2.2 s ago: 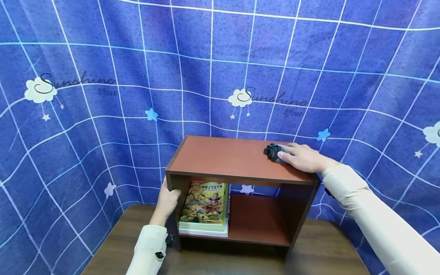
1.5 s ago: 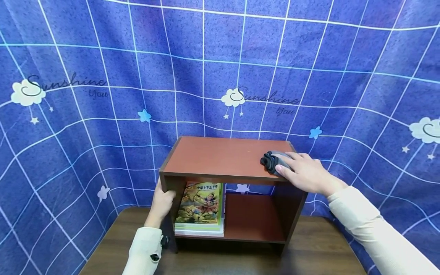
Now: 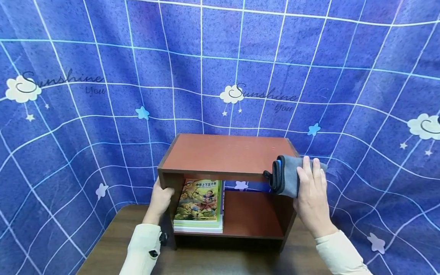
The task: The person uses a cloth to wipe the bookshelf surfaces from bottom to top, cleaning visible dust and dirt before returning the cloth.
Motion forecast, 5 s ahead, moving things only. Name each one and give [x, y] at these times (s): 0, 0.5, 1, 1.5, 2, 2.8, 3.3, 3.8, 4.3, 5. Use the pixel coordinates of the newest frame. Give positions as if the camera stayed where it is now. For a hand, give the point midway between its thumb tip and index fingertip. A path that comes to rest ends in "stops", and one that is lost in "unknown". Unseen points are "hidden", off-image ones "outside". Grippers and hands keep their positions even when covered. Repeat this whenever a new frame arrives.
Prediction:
gray cleaning cloth with black trim: [294, 176] [293, 177] [279, 163] [186, 120] [173, 135] [162, 157] [172, 163] [184, 166] [210, 169] [254, 169]
left hand: [167, 179] [167, 178] [166, 178] [167, 189] [167, 188] [167, 189] [170, 189] [169, 190] [169, 194] [170, 194]
right hand: [295, 179] [294, 183] [278, 162] [192, 121] [175, 141] [161, 159] [160, 175] [171, 183] [198, 180] [240, 176]

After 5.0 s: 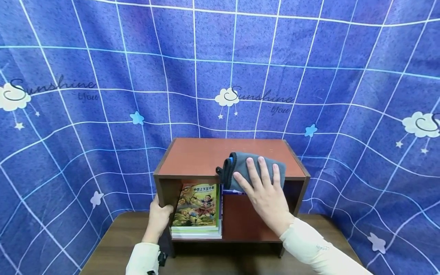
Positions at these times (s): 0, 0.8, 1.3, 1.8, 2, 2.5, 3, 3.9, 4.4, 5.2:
gray cleaning cloth with black trim: [252, 173] [295, 170] [293, 169] [292, 169] [292, 169] [288, 172] [202, 246] [171, 245] [199, 243] [255, 242]
left hand: [166, 200] [166, 198] [157, 167] [163, 161] stops
right hand: [238, 180] [285, 174] [284, 174] [285, 176] [286, 176] [286, 181] [202, 249] [175, 245] [201, 245] [257, 245]

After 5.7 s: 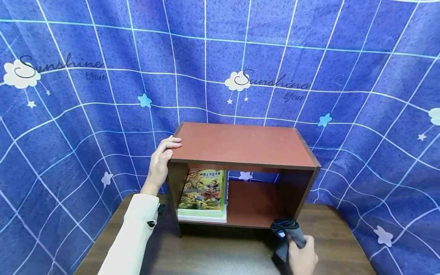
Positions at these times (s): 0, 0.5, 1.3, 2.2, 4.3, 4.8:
gray cleaning cloth with black trim: [289, 235] [332, 223] [305, 149] [323, 179] [238, 264] [229, 270]
right hand: [291, 237] [335, 221] [307, 152] [316, 185] [240, 267] unknown

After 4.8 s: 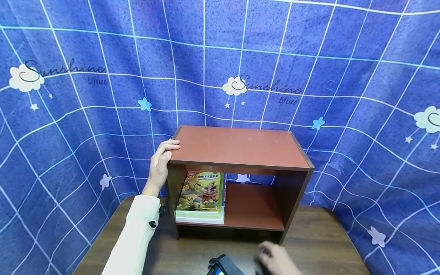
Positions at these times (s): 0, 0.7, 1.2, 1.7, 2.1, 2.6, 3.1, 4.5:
gray cleaning cloth with black trim: [225, 268] [225, 268] [225, 268] [221, 266] [220, 265] [208, 246] [150, 168] [174, 132]
left hand: [170, 150] [169, 149] [166, 173] unknown

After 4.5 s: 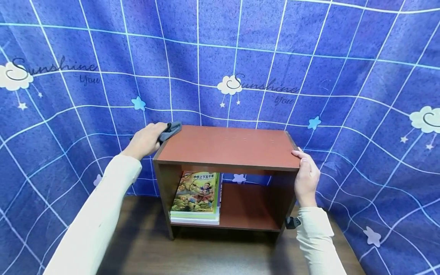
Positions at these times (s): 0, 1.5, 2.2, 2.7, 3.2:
gray cleaning cloth with black trim: [168, 131] [151, 168] [158, 205] [160, 228] [160, 241]
left hand: [159, 135] [140, 168] [151, 203] [157, 226] [157, 238]

